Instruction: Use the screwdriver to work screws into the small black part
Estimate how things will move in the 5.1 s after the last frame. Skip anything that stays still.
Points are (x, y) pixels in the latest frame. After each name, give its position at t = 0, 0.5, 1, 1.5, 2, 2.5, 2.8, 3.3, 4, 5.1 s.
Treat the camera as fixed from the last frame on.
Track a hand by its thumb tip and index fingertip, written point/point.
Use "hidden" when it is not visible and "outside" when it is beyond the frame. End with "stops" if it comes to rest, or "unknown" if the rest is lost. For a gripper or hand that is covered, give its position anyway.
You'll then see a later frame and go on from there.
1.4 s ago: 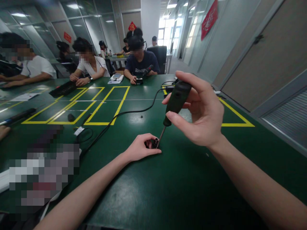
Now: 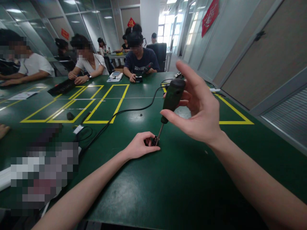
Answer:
screwdriver with green and black handle: (168, 109) (167, 107) (169, 110) (169, 110) (169, 108) (173, 120) (175, 122) (225, 127) (221, 137) (185, 99)
small black part: (152, 142) (152, 142) (152, 142) (152, 142) (152, 141) (152, 142) (151, 141) (151, 140) (152, 139) (149, 133)
left hand: (161, 150)/(157, 143) (161, 149)/(157, 144) (161, 149)/(157, 144) (161, 149)/(157, 143) (161, 149)/(157, 143) (157, 144)/(158, 140) (155, 142)/(158, 138) (155, 142)/(157, 137) (158, 143)/(158, 137) (158, 138)/(152, 138)
right hand: (159, 115)/(170, 66) (161, 115)/(167, 80) (165, 113)/(168, 73) (164, 111)/(165, 74) (161, 112)/(170, 73) (165, 128)/(177, 97) (168, 125)/(184, 100) (234, 115)/(246, 118) (230, 124)/(232, 131) (187, 73)/(190, 88)

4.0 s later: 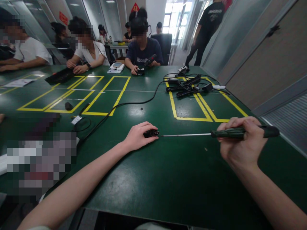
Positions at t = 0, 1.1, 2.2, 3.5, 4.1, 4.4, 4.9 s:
screwdriver with green and black handle: (225, 134) (190, 92) (189, 109) (200, 129) (195, 131) (196, 129) (202, 125)
small black part: (151, 134) (149, 127) (149, 131) (150, 133) (150, 133) (151, 134) (147, 128)
left hand: (157, 137)/(157, 132) (157, 133)/(152, 132) (157, 136)/(153, 133) (151, 137)/(152, 130) (152, 137)/(155, 130) (152, 137)/(154, 131) (153, 135)/(152, 129)
right hand: (237, 121)/(237, 129) (195, 62)/(197, 80) (185, 91)/(203, 88) (205, 125)/(208, 125) (201, 128)/(204, 127) (201, 127)/(205, 126) (207, 121)/(210, 124)

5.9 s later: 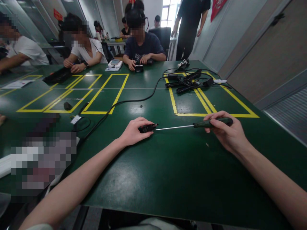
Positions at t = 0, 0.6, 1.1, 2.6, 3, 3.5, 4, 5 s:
screwdriver with green and black handle: (201, 125) (204, 122) (191, 101) hidden (195, 108) (195, 110) (195, 108) (186, 100)
small black part: (148, 128) (147, 127) (148, 128) (147, 128) (147, 127) (147, 128) (147, 127) (141, 122)
left hand: (152, 132)/(154, 127) (153, 133)/(154, 127) (154, 135)/(155, 129) (153, 133)/(153, 129) (153, 133)/(154, 129) (153, 133)/(155, 130) (153, 133)/(154, 130) (148, 124)/(147, 120)
right hand: (208, 121)/(212, 120) (210, 118)/(217, 117) (189, 91)/(208, 77) unknown

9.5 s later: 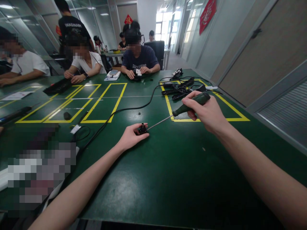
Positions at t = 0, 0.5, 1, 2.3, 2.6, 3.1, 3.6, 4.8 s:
right hand: (177, 100)/(185, 105) (183, 97)/(190, 102) (178, 99)/(185, 104) (175, 99)/(182, 103) (175, 100)/(182, 104) (175, 102)/(182, 103) (177, 105)/(178, 104) (176, 105)/(181, 103)

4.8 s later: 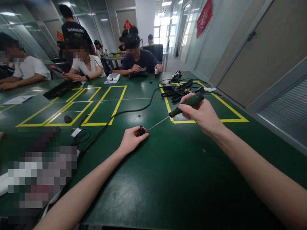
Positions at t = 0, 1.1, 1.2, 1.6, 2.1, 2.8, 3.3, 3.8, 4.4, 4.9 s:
right hand: (175, 107)/(180, 105) (174, 107)/(179, 105) (175, 107)/(177, 106) (173, 103)/(178, 105) (175, 104)/(177, 107) (175, 105)/(176, 109) (174, 102)/(178, 110) stops

